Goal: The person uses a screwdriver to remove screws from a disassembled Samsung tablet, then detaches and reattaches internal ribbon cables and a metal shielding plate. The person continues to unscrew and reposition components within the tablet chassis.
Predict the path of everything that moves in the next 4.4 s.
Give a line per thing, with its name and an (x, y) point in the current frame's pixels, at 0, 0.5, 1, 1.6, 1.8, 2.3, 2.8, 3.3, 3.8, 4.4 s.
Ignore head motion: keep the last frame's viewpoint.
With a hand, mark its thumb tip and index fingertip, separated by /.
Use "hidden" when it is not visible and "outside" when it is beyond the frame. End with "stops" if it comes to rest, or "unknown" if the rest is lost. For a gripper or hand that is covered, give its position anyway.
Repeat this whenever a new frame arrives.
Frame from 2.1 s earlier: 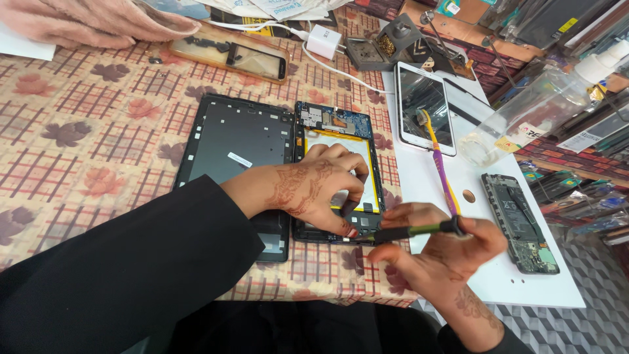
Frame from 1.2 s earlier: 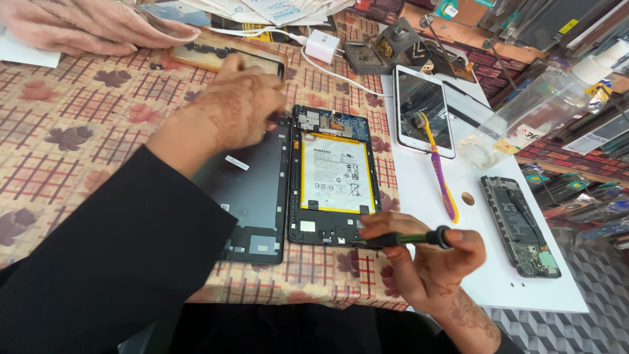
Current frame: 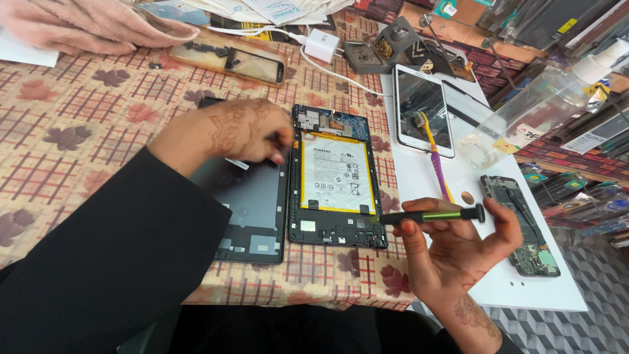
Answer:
green and black screwdriver: (425, 216) (408, 228) (386, 225) (400, 228) (409, 239) (405, 242) (405, 241) (407, 241) (406, 226) (415, 230)
left hand: (282, 166)/(288, 154) (323, 220)/(327, 203) (318, 213)/(319, 199) (316, 213)/(318, 200) (322, 223)/(319, 201) (331, 238)/(322, 204) (331, 236)/(321, 204) (327, 244)/(322, 205) (331, 233)/(339, 210) (337, 227)/(339, 212)
right hand: (408, 221)/(478, 204) (404, 235)/(446, 216) (386, 233)/(418, 222) (401, 234)/(436, 226) (414, 236)/(451, 232) (414, 237)/(449, 236) (412, 236)/(449, 236) (413, 239)/(451, 237) (409, 225)/(445, 220) (420, 225)/(459, 225)

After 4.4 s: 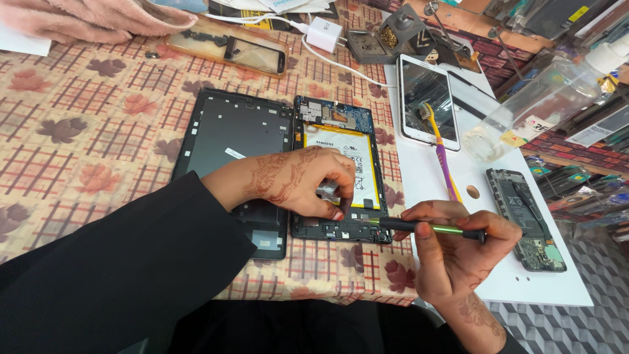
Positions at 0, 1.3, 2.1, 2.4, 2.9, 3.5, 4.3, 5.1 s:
green and black screwdriver: (421, 227) (416, 230) (415, 229) (415, 229) (413, 229) (413, 240) (410, 237) (412, 231)
left hand: (341, 224)/(343, 208) (333, 226)/(338, 210) (334, 225)/(338, 210) (333, 226)/(338, 210) stops
right hand: (427, 222)/(467, 222) (420, 228)/(464, 231) (423, 229)/(464, 230) (421, 230)/(465, 231) (419, 228)/(461, 228) (418, 236)/(462, 235) (413, 233)/(456, 230) (416, 230)/(470, 219)

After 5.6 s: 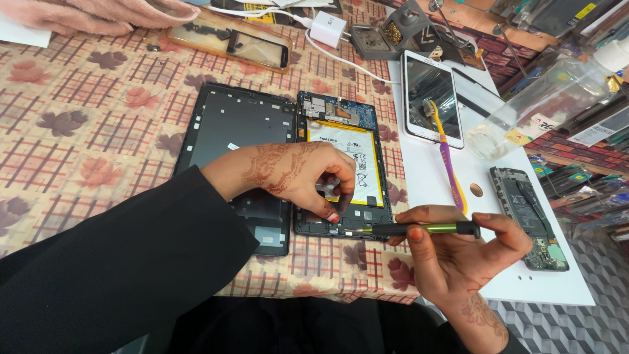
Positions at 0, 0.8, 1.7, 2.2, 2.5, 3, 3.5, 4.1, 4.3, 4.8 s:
green and black screwdriver: (414, 229) (413, 230) (388, 237) (373, 228) (376, 234) (383, 238) (385, 219) (391, 215) (377, 226) (365, 225)
left hand: (332, 225)/(338, 208) (333, 226)/(337, 208) (331, 226)/(337, 207) (332, 227)/(339, 207) (332, 227)/(338, 204) (329, 227)/(339, 206) (257, 102)/(250, 87) (272, 140)/(269, 119) (279, 136)/(278, 121) (280, 156)/(282, 138)
right hand: (418, 229)/(472, 218) (419, 228)/(472, 218) (382, 246)/(429, 218) (339, 253)/(400, 202) (366, 249)/(418, 223) (369, 264)/(410, 229) (383, 241)/(441, 211) (399, 239)/(454, 210) (372, 236)/(421, 209) (354, 246)/(397, 217)

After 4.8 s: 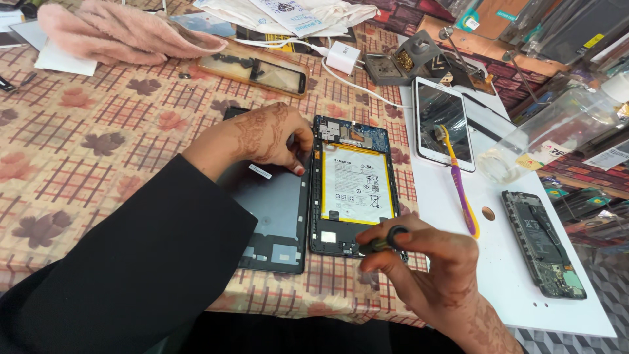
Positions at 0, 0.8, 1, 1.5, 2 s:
green and black screwdriver: (379, 243) (398, 248) (395, 242) (420, 261) (426, 262)
left hand: (298, 176)/(300, 159) (343, 241)/(348, 222) (338, 239)/(349, 220) (336, 240)/(347, 222) (354, 221)/(354, 211)
right hand: (369, 263)/(410, 235) (392, 269)/(454, 245) (387, 275)/(447, 246) (389, 261)/(402, 248) (403, 251)/(406, 240)

